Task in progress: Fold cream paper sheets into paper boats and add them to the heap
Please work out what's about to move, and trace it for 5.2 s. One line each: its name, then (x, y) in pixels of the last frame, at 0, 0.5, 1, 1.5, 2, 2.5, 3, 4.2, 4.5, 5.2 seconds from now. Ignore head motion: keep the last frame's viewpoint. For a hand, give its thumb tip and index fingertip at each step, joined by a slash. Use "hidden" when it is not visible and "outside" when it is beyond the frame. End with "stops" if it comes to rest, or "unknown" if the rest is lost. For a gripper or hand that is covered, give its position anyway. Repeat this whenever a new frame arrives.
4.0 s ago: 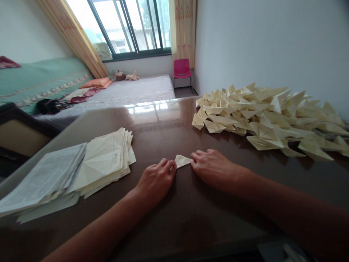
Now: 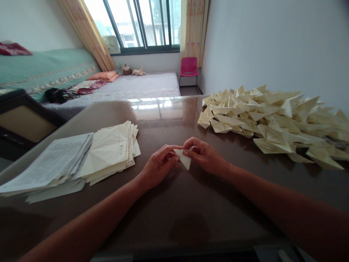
left hand: (181, 158)/(183, 150) (180, 158)/(183, 155) (179, 160)/(179, 154) (176, 165)/(178, 166) (177, 171)/(180, 171) (180, 169)/(178, 169) (177, 169)/(176, 170) (178, 155)/(175, 163) (181, 157)/(180, 158) (178, 158)/(180, 157)
right hand: (184, 153)/(185, 152) (183, 162)/(183, 155) (188, 159)/(184, 152) (189, 162)/(185, 164) (186, 168)/(180, 165) (187, 169)/(180, 161) (187, 167)/(183, 167) (182, 160)/(187, 163) (184, 156)/(185, 158) (184, 157)/(184, 161)

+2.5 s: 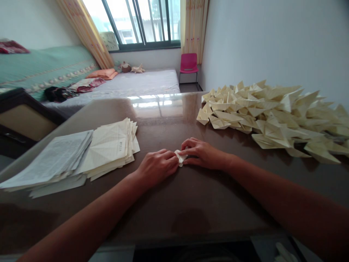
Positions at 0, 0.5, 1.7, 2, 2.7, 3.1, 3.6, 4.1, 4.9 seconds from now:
left hand: (178, 164)/(176, 164) (175, 164)/(175, 166) (176, 151)/(173, 160) (178, 153)/(178, 154) (176, 154)/(178, 153) (175, 152)/(177, 149) (177, 154)/(178, 154) (175, 149)/(175, 151) (175, 153)/(177, 153)
right hand: (184, 164)/(178, 157) (185, 163)/(181, 163) (180, 156)/(185, 159) (181, 152)/(183, 154) (181, 152)/(182, 157) (185, 148)/(184, 151) (183, 152)/(182, 156) (184, 148)/(184, 152) (184, 152)/(182, 153)

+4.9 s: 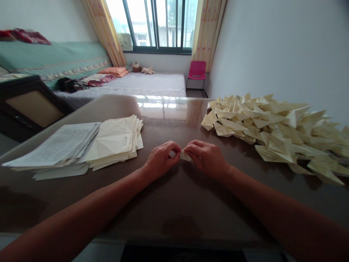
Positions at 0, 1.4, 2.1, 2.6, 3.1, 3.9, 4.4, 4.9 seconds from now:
cream paper boat: (185, 156) (180, 144) (181, 146) (180, 146) (181, 149) hidden hidden hidden
left hand: (178, 154)/(180, 154) (178, 153)/(179, 149) (176, 147)/(172, 150) (176, 147)/(173, 148) (176, 144)/(176, 147) (171, 150)/(176, 152) (109, 159)/(120, 137) (109, 158)/(119, 140)
right hand: (188, 153)/(185, 154) (192, 142)/(191, 142) (189, 145)/(189, 138) (187, 148)/(183, 147) (188, 149)/(185, 151) (248, 122)/(245, 122) (181, 153)/(178, 155) (183, 151)/(178, 154)

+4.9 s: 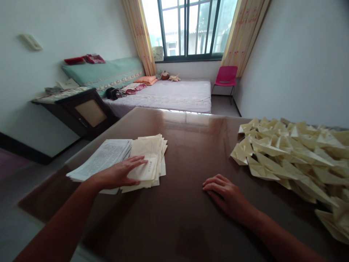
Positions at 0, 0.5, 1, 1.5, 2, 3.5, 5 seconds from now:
creased cream paper sheet with printed text: (143, 159) (143, 156) (143, 153) (169, 159) (201, 170) (199, 169) (198, 168)
left hand: (138, 183)/(147, 162) (136, 180)/(146, 163) (134, 170)/(143, 161) (170, 177)/(178, 166) (191, 184)/(198, 173) (191, 174)/(196, 167) (188, 179)/(195, 175)
right hand: (209, 192)/(204, 192) (209, 190)/(204, 192) (209, 191)/(204, 193) (213, 187)/(211, 171) (217, 181)/(212, 185) (209, 166)/(206, 163) (205, 185)/(209, 180)

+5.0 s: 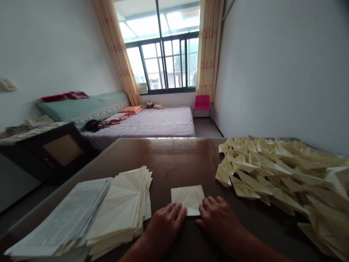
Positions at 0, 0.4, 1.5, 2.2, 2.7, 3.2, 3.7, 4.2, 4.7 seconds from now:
creased cream paper sheet with printed text: (188, 200) (192, 199) (190, 202) (190, 203) (189, 203) (189, 200) (190, 201) (190, 199) (195, 198)
left hand: (179, 218)/(186, 211) (179, 211)/(185, 207) (179, 207)/(177, 186) (181, 210)/(184, 206) (185, 223)/(190, 212) (183, 226)/(188, 216) (181, 224)/(187, 216) (183, 210)/(188, 200) (180, 205)/(187, 196)
right hand: (198, 220)/(201, 214) (203, 200)/(200, 201) (201, 200)/(205, 203) (200, 198)/(198, 188) (199, 198)/(195, 194) (191, 224)/(185, 207) (200, 230)/(201, 208) (200, 213)/(201, 202) (202, 190)/(200, 177)

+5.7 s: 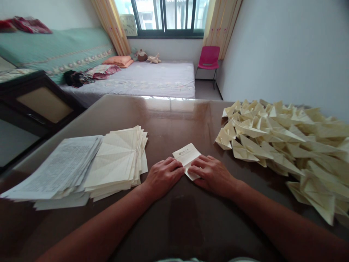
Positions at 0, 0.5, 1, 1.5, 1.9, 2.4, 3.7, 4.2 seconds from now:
left hand: (183, 173)/(186, 171) (178, 173)/(182, 170) (179, 176)/(185, 168) (183, 179)/(189, 170) (184, 179)/(190, 170) (180, 174)/(188, 166) (182, 170)/(177, 174) (182, 170)/(179, 166)
right hand: (191, 179)/(190, 174) (194, 166)/(200, 169) (195, 164)/(200, 167) (194, 164)/(199, 165) (201, 180)/(196, 177) (199, 170)/(197, 170) (194, 175)/(194, 176) (192, 174)/(188, 170)

